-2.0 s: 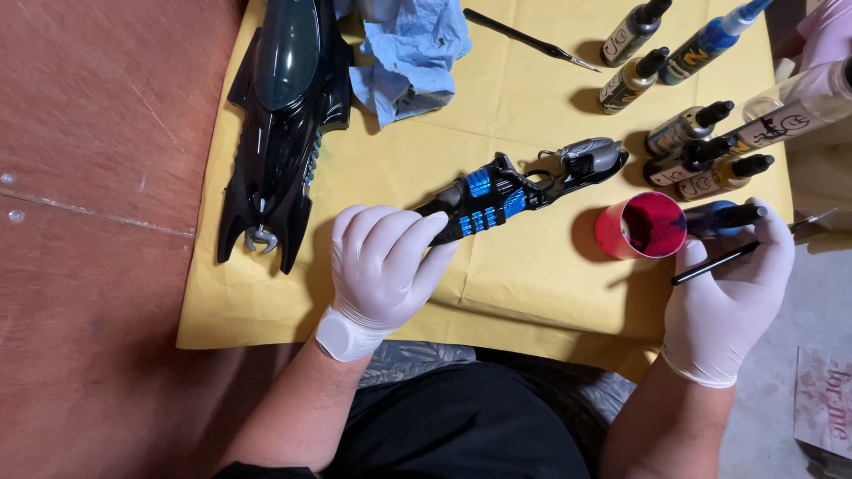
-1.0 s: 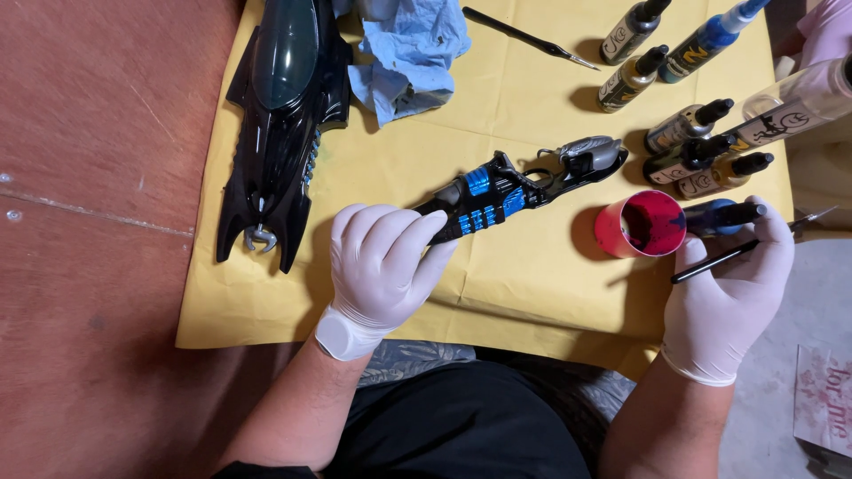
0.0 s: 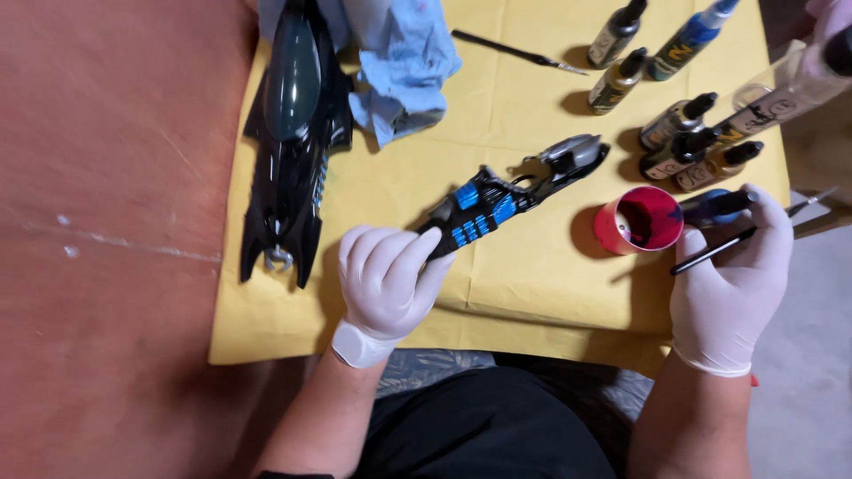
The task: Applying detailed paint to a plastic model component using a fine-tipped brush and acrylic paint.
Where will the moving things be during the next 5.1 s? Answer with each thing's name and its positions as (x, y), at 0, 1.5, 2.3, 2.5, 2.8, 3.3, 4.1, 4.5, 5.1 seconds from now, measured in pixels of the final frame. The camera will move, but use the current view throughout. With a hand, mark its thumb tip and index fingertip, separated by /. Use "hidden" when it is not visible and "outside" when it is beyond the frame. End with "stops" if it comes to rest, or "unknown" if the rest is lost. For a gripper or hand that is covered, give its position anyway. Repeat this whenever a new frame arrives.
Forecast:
black and blue pronged model part: (506, 197) (479, 189) (477, 175) stops
pink mixing cup: (639, 221) (639, 221) (639, 221) (639, 221) (636, 226) (600, 264) (592, 272) (620, 243) (627, 220)
black fine-tipped paintbrush: (745, 234) (760, 240) (799, 272) (806, 269) (788, 265) (798, 273) (798, 272) (798, 270) (786, 257)
left hand: (449, 248)/(436, 236) (436, 262)/(445, 248) (473, 270)/(478, 260) (588, 304)/(579, 248) (665, 264)/(654, 156) (635, 274)/(616, 212) (628, 302)/(597, 227) (648, 281)/(618, 192) (635, 253)/(612, 165)
right hand: (691, 233)/(747, 190) (718, 244)/(766, 194) (747, 261)/(803, 223) (754, 256)/(810, 221) (729, 249)/(800, 216) (742, 263)/(803, 227) (740, 263)/(800, 226) (742, 263)/(794, 225) (725, 253)/(793, 212)

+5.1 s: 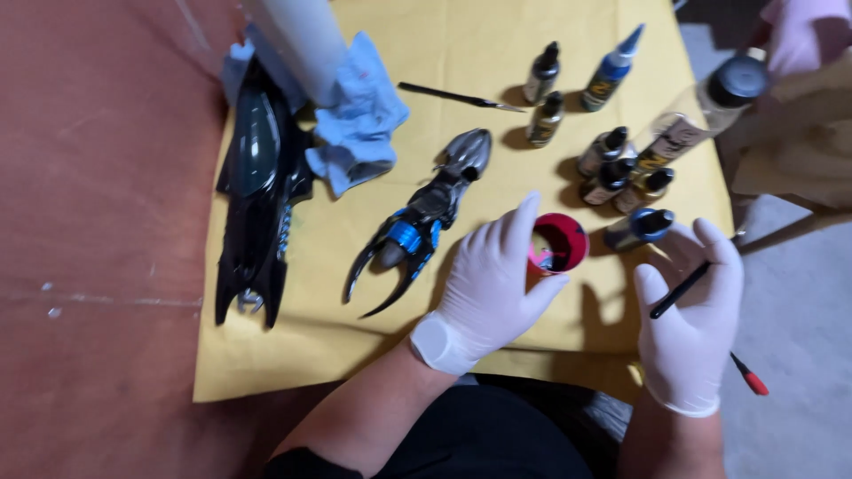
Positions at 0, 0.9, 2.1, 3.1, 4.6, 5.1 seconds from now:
pink mixing cup: (555, 245) (556, 228) (553, 213) stops
black fine-tipped paintbrush: (699, 273) (691, 240) (735, 298) (643, 360) (645, 330) (659, 461)
gray paint bottle with black cap: (603, 152) (603, 152) (597, 170) (573, 301) (601, 140) (601, 140)
gray paint bottle with black cap: (542, 73) (542, 73) (542, 73) (542, 73) (524, 42) outside
left hand: (565, 276)/(534, 196) (558, 258)/(540, 192) (582, 135)/(567, 143) (553, 282)/(557, 273) outside outside/(499, 473)
right hand: (647, 271)/(700, 230) (643, 242)/(692, 199) (717, 260)/(734, 278) (572, 347)/(629, 313) (600, 316)/(629, 291) (621, 441)/(645, 402)

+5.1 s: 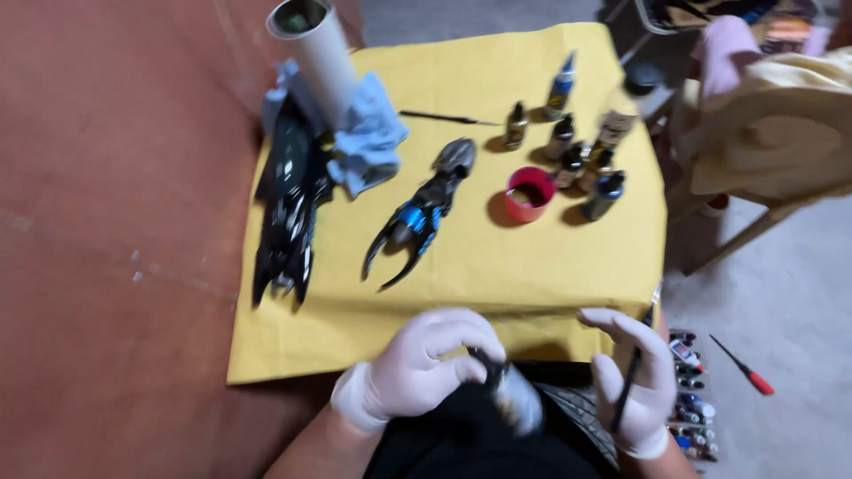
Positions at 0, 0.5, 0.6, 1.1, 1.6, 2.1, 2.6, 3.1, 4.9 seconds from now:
black fine-tipped paintbrush: (634, 366) (603, 382) (595, 386) (569, 387) (564, 385) (623, 359) (616, 366) (616, 368) (603, 364)
gray paint bottle with black cap: (510, 391) (496, 430) (502, 391) (504, 429) (512, 382) (440, 423) (475, 399) (480, 368) (501, 377)
left hand: (489, 364)/(498, 356) (484, 395)/(487, 395) (486, 384)/(494, 376) (489, 406)/(495, 402) (491, 384)/(497, 363) (437, 419)/(430, 424) (457, 425)/(463, 413) (473, 388)/(491, 378) (435, 372)/(397, 366)
right hand: (602, 356)/(616, 321) (572, 399)/(576, 378) (568, 406)/(564, 382) (554, 421)/(536, 369) (530, 412)/(533, 370) (587, 362)/(598, 327) (577, 370)/(588, 334) (576, 370)/(586, 335) (567, 374)/(564, 334)

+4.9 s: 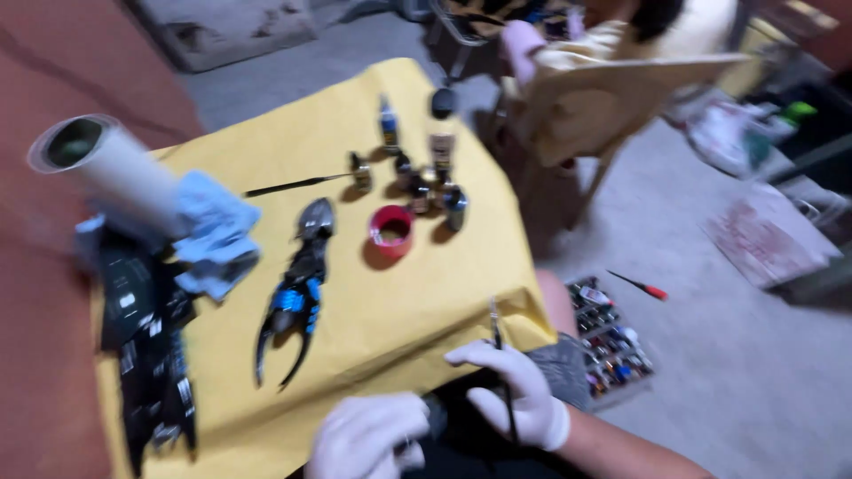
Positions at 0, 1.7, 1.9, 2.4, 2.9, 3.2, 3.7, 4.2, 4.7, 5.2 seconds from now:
black fine-tipped paintbrush: (503, 370) (504, 357) (498, 359) (502, 375) (485, 386) (504, 367) (520, 355) (516, 341) (505, 332) (514, 327)
gray paint bottle with black cap: (426, 423) (417, 404) (398, 396) (421, 427) (424, 420) (460, 389) (484, 366) (470, 341) (466, 336) (477, 327)
left hand: (358, 454)/(319, 466) (450, 377)/(438, 370) (432, 359)/(442, 346) (395, 451)/(408, 419) (410, 438)/(416, 400) (442, 404)/(442, 372) (471, 369)/(441, 370) (445, 350)/(439, 330) (435, 349)/(430, 311) (413, 278)/(384, 239)
right hand: (477, 395)/(463, 357) (485, 397)/(475, 360) (481, 397)/(470, 361) (477, 395)/(467, 360) (465, 417)/(450, 369) (492, 402)/(476, 359) (511, 380)/(494, 344) (490, 358)/(493, 326) (479, 356)/(480, 325) (489, 346)/(494, 317)

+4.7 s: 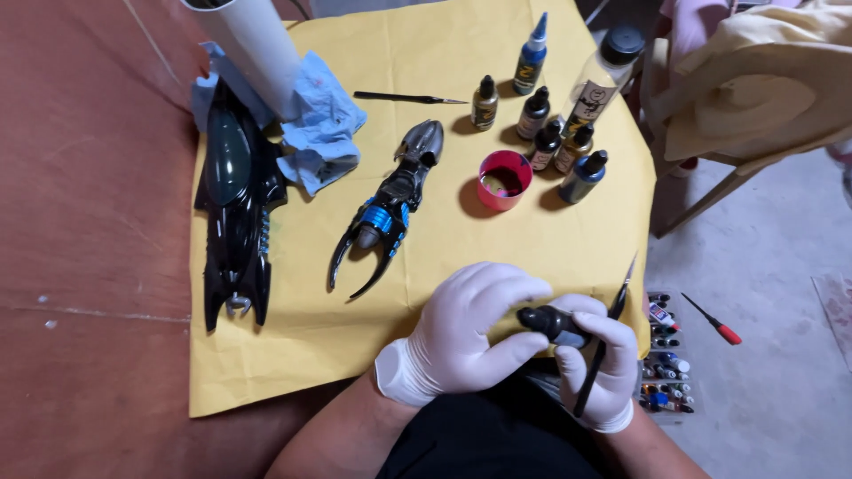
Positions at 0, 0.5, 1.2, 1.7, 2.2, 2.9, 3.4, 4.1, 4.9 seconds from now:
pink mixing cup: (503, 181) (503, 181) (509, 222) stops
black fine-tipped paintbrush: (604, 338) (614, 334) (640, 329) (629, 303) (619, 285) (596, 205) (583, 203) stops
gray paint bottle with black cap: (556, 326) (568, 319) (596, 311) (580, 301) (560, 289) (538, 220) (532, 218) stops
left hand: (543, 337)/(539, 291) (516, 245)/(500, 193) (518, 239)/(511, 171) (560, 305)/(561, 283) (529, 288)/(500, 289) (472, 245)/(469, 235) stops
right hand: (564, 351)/(578, 320) (576, 343)/(592, 315) (602, 331)/(621, 306) (585, 330)/(597, 297) (571, 322)/(582, 290) (541, 234)/(551, 199) (531, 233)/(536, 198) stops

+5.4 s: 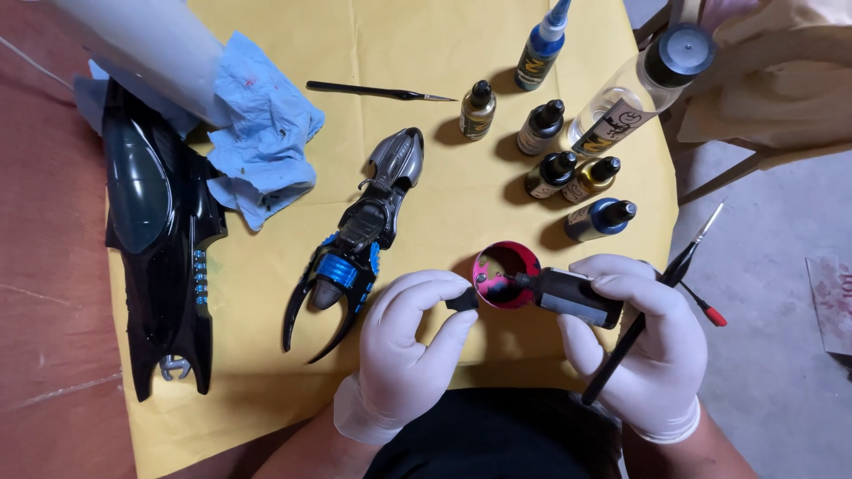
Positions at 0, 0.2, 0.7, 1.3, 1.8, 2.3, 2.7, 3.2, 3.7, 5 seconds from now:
black fine-tipped paintbrush: (654, 303) (665, 337) (706, 429) (678, 430) (678, 448) (663, 467) (665, 466) (709, 371) (599, 316) (575, 302)
black fine-tipped paintbrush: (379, 92) (379, 92) (379, 92) (379, 92) (379, 92) (379, 92) (379, 92) (379, 92) (379, 92) (378, 212)
gray paint bottle with black cap: (570, 295) (571, 337) (581, 402) (574, 387) (593, 427) outside outside (493, 165) stops
left hand: (463, 310)/(461, 289) (492, 328)/(487, 305) (537, 398)/(539, 379) (560, 409)/(582, 391) (581, 460)/(595, 430) outside outside (486, 160)/(491, 152) (419, 81)/(439, 65) (298, 182)/(307, 163)
right hand: (567, 316)/(602, 288) (574, 361)/(610, 327) (580, 419)/(619, 421) (574, 411)/(624, 404) (582, 437)/(631, 422) outside/(630, 445) outside/(629, 443) (680, 348)/(668, 348) (594, 318)/(590, 319) (612, 380)/(646, 325)

